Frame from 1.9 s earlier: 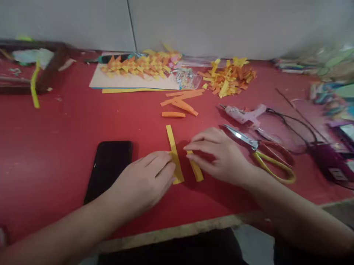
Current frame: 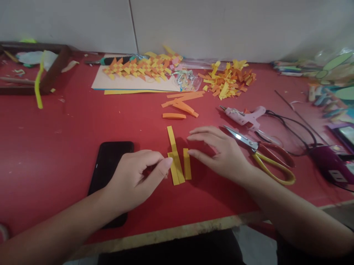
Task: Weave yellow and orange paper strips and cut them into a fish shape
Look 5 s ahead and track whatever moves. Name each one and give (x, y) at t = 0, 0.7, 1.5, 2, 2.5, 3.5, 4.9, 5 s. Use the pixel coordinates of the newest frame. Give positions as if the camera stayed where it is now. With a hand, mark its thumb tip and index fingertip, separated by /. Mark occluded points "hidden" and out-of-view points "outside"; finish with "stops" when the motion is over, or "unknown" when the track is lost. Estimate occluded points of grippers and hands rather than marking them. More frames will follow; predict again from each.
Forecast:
orange paper strip: (183, 107) (183, 107) (182, 105) (171, 159) (187, 144) (166, 146) (162, 184) (162, 183)
left hand: (168, 160)/(163, 179) (168, 158)/(163, 178) (156, 146)/(156, 168) (168, 169)/(152, 129) (164, 154)/(161, 150) (159, 152)/(161, 146) (175, 164)/(167, 167) (173, 161)/(165, 164)
right hand: (190, 151)/(188, 143) (186, 160)/(178, 157) (184, 110)/(185, 109) (175, 156)/(167, 150) (188, 144)/(185, 140) (187, 152)/(189, 152) (196, 145)/(190, 138) (215, 130)/(210, 124)

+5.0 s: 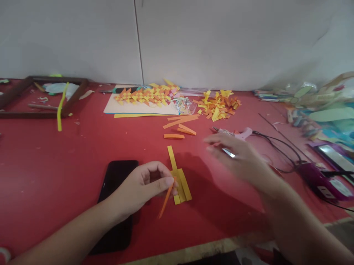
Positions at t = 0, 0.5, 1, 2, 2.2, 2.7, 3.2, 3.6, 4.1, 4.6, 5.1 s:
folded yellow paper strip: (185, 185) (185, 185) (185, 185) (185, 185) (185, 185) (185, 185) (185, 185) (185, 185) (185, 185) (185, 186) (193, 183)
orange paper strip: (167, 198) (162, 182) (159, 178) (159, 179) (159, 179) (160, 179) (159, 178) (158, 178) (158, 173) (159, 174) (161, 176)
pink hot glue gun: (237, 135) (229, 140) (220, 147) (204, 179) (203, 180) (204, 179) (200, 181) (201, 181) (229, 146) (225, 145) (225, 145)
left hand: (175, 178)/(168, 181) (168, 165)/(164, 167) (162, 160)/(162, 163) (164, 160)/(163, 164) (162, 161)/(164, 165) (160, 163)/(163, 165) (160, 162)/(163, 164) (160, 161)/(164, 164) (158, 159)/(161, 161) (162, 158)/(160, 160) (163, 161)/(161, 161)

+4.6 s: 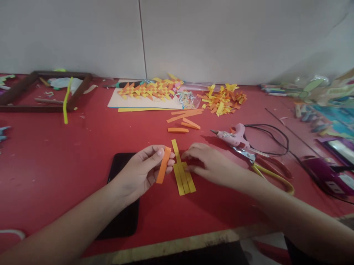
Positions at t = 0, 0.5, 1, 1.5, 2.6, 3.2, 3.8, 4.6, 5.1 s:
folded yellow paper strip: (190, 178) (198, 173) (191, 159) (194, 153) (183, 159) (186, 165) (185, 158) (181, 157) (181, 156)
orange paper strip: (164, 166) (165, 168) (171, 173) (170, 173) (171, 172) (171, 171) (166, 165) stops
left hand: (166, 151)/(165, 152) (167, 154)/(166, 154) (176, 159)/(172, 159) (176, 158)/(171, 157) (174, 158)/(170, 155) (175, 157)/(173, 154) (168, 151)/(170, 146) (165, 149)/(167, 143) (168, 151)/(167, 144)
right hand: (189, 164)/(186, 161) (194, 171)/(194, 168) (189, 170)/(187, 156) (195, 143)/(189, 146) (183, 165)/(189, 162) (180, 171)/(180, 166) (185, 166)/(188, 158) (188, 162)/(195, 158) (186, 165)/(191, 158)

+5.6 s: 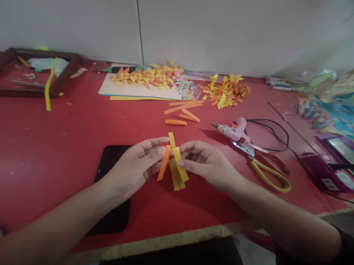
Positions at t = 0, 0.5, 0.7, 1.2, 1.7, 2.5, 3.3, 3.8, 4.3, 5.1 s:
folded yellow paper strip: (180, 163) (184, 156) (183, 153) (189, 160) (192, 162) (193, 165) (193, 169) (188, 160) (183, 157) (189, 166)
orange paper strip: (164, 163) (164, 164) (164, 165) (167, 173) (169, 177) (172, 177) (172, 179) (168, 174) (161, 175) (166, 179)
left hand: (169, 148)/(168, 141) (167, 149)/(166, 146) (170, 151)/(168, 149) (174, 156)/(170, 160) (176, 160)/(173, 163) (178, 165)/(174, 168) (179, 165)/(174, 167) (174, 160)/(174, 156) (168, 152)/(167, 158) (177, 162)/(176, 164)
right hand: (178, 163)/(179, 153) (183, 155)/(182, 153) (185, 154)/(182, 150) (183, 160)/(178, 154) (180, 162)/(177, 158) (179, 166)/(178, 163) (181, 168)/(182, 164) (185, 160)/(183, 160) (186, 159)/(186, 153) (180, 165)/(178, 165)

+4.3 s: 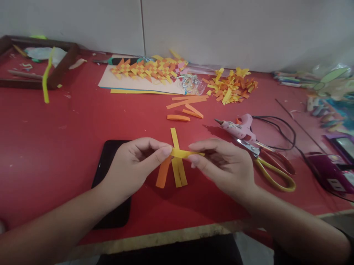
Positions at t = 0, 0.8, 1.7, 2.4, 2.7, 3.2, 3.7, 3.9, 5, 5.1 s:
folded yellow paper strip: (186, 154) (193, 163) (189, 165) (192, 159) (192, 166) (190, 169) (186, 159) (191, 148) (185, 147) (185, 144)
orange paper strip: (164, 172) (168, 175) (174, 182) (175, 174) (177, 183) (191, 153) (201, 155) (199, 161) (168, 154) (170, 152)
left hand: (171, 148)/(169, 154) (180, 159)/(178, 161) (176, 167)/(174, 176) (178, 162)/(176, 156) (177, 168)/(178, 159) (176, 160)/(173, 161) (176, 163)/(173, 153) (174, 156)/(169, 149) (166, 144)/(160, 144) (166, 145)/(164, 141)
right hand: (190, 156)/(189, 150) (183, 162)/(181, 162) (181, 167)/(181, 167) (188, 150)/(190, 157) (185, 154)/(185, 164) (194, 169)/(181, 160) (189, 159)/(188, 160) (196, 154)/(194, 155) (259, 123)/(242, 119) (257, 128)/(236, 122)

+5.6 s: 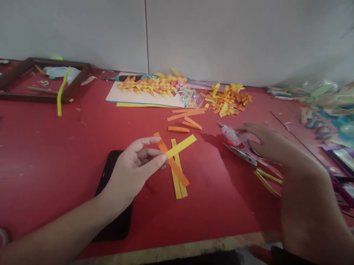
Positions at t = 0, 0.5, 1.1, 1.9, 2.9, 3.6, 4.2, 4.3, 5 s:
folded yellow paper strip: (180, 146) (175, 141) (176, 143) (175, 143) (171, 140) (171, 135) (174, 137) (173, 137) (183, 144)
orange paper strip: (171, 160) (163, 151) (160, 148) (160, 148) (162, 151) (161, 149) (164, 150) (164, 150) (171, 151)
pink hot glue gun: (235, 137) (221, 175) (208, 173) (212, 173) (230, 141) (230, 137) stops
long yellow paper strip: (178, 163) (178, 163) (178, 163) (178, 163) (178, 163) (181, 166) (188, 160) (192, 141) (169, 178)
left hand: (165, 153)/(159, 142) (160, 152)/(150, 150) (162, 153)/(151, 152) (163, 154)/(153, 151) (158, 148)/(149, 147) (155, 146)/(150, 147) (155, 148)/(155, 146) (154, 147)/(156, 145) (156, 144)/(169, 150)
right hand: (252, 135)/(236, 131) (213, 169)/(208, 160) (209, 167)/(207, 167) (211, 172)/(210, 168) (246, 141)/(235, 135) (186, 158)/(184, 158) (199, 157)/(198, 158) (203, 148)/(204, 145) (196, 181)/(188, 185)

